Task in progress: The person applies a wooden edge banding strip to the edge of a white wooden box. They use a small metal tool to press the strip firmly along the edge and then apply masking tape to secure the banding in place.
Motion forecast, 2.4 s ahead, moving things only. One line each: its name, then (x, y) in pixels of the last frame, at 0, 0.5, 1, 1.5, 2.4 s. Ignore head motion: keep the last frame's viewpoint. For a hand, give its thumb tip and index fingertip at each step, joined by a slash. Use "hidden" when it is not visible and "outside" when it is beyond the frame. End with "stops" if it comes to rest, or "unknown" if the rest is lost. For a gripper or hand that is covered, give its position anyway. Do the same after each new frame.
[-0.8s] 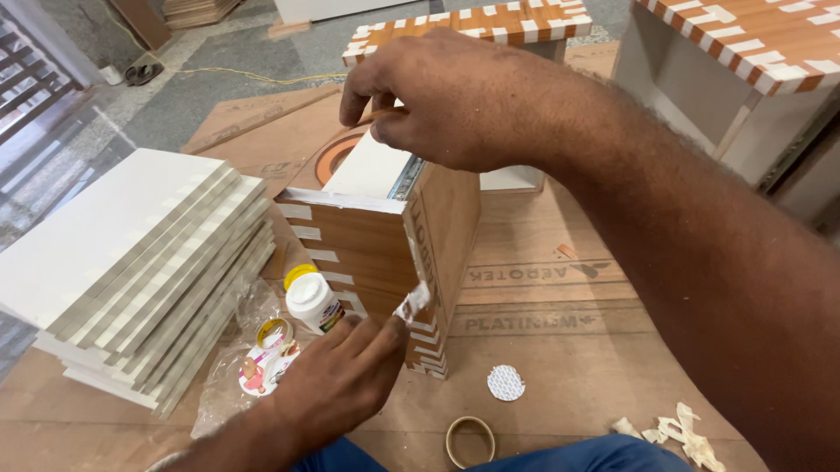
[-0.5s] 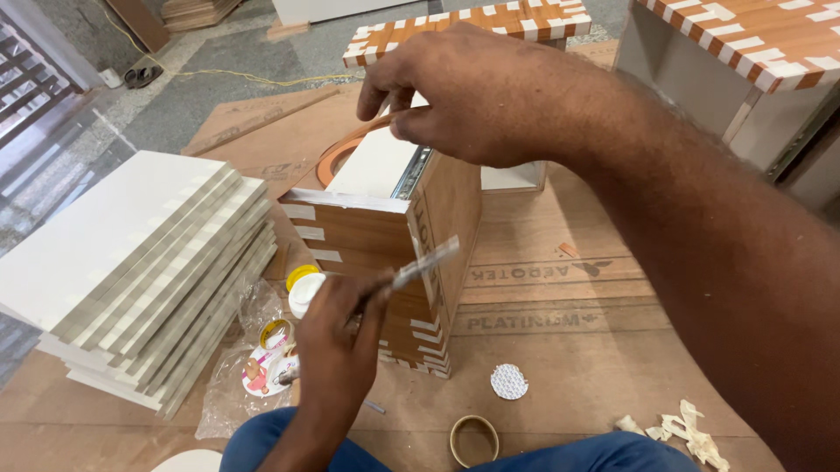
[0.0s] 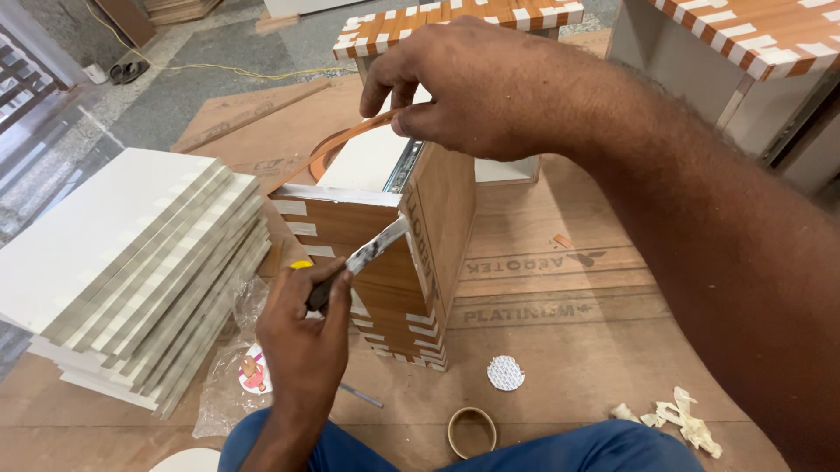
small metal putty knife: (357, 260) (370, 292) (397, 232) (358, 292) (308, 210)
wood-grain edge banding strip: (349, 132) (358, 131) (371, 136) (363, 136) (345, 103)
left hand: (347, 278)/(339, 263) (358, 322)/(349, 296) (372, 265)/(384, 230) (336, 323)/(332, 292) (305, 224)/(300, 223)
right hand: (398, 124)/(380, 104) (420, 131)/(408, 97) (437, 133)/(430, 107) (435, 129)/(424, 103) (400, 85)/(397, 66)

